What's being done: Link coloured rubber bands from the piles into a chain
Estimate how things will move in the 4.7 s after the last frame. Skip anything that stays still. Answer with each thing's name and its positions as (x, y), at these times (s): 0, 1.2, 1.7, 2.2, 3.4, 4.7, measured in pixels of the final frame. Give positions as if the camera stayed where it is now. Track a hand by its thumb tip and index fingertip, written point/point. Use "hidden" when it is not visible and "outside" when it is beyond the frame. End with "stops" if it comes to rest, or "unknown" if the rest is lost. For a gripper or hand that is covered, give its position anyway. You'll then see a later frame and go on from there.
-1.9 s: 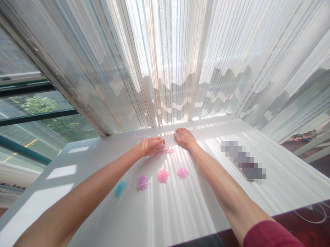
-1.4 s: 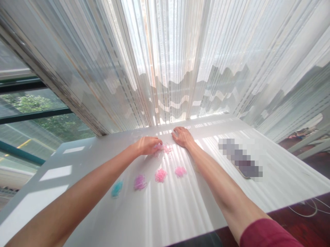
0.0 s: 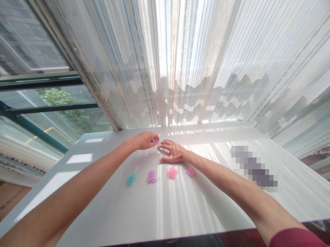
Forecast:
handful of mixed pastel rubber bands: (155, 141) (153, 138) (152, 140) (160, 142) (160, 144) (175, 205)
pile of mixed pink and blue rubber bands: (166, 151) (166, 150) (173, 147) stops
left hand: (156, 142)/(158, 143) (156, 140)/(156, 141) (154, 142)/(155, 143) (161, 145)/(163, 145) (160, 147)/(162, 148) (171, 206)/(172, 196)
right hand: (160, 161)/(158, 148) (161, 155)/(159, 149) (169, 148)/(166, 145) (167, 154)/(164, 144) (179, 145)/(176, 144) (182, 204)/(178, 197)

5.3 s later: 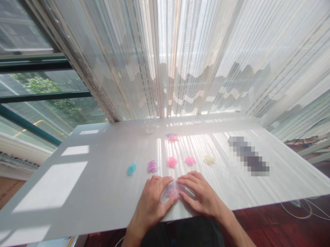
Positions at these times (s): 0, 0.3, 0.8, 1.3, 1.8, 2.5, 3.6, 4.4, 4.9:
left hand: (175, 195)/(174, 182) (174, 194)/(175, 184) (172, 194)/(175, 189) (171, 194)/(173, 188) (177, 202)/(176, 182) (175, 199)/(177, 183) (176, 198)/(177, 184) (184, 190)/(187, 188) (182, 189)/(185, 188)
right hand: (181, 192)/(175, 183) (182, 192)/(176, 187) (184, 192)/(179, 190) (178, 196)/(174, 192) (188, 190)/(186, 191) (186, 190)/(185, 192) (188, 188)/(187, 189) (189, 188)/(188, 190) (191, 188)/(191, 191)

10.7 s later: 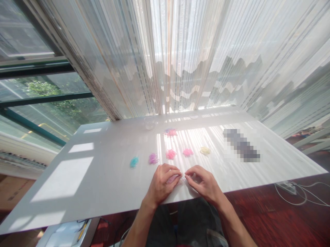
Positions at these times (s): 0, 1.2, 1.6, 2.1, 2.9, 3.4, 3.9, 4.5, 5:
single yellow rubber band: (185, 176) (208, 152) hidden hidden hidden hidden hidden hidden hidden
single teal rubber band: hidden hidden hidden hidden hidden hidden (169, 172) (131, 166) hidden
left hand: (179, 175)/(182, 175) (177, 173)/(179, 169) (177, 173)/(179, 170) (165, 176)/(169, 172) (167, 180)/(169, 176) (181, 176)/(182, 171) (166, 173)/(168, 173) (128, 168)/(130, 167) (124, 166)/(127, 165)
right hand: (188, 175)/(186, 177) (210, 151)/(210, 153) (210, 151)/(211, 152) (195, 170)/(193, 170) (189, 176)/(188, 178) (188, 175)/(188, 178) stops

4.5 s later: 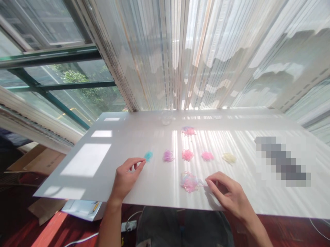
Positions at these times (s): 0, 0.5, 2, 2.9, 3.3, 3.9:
left hand: (144, 162)/(145, 161) (140, 159)/(141, 158) (140, 160)/(142, 155) (182, 185)/(185, 178) (196, 187)/(200, 177) (196, 183)/(199, 176)

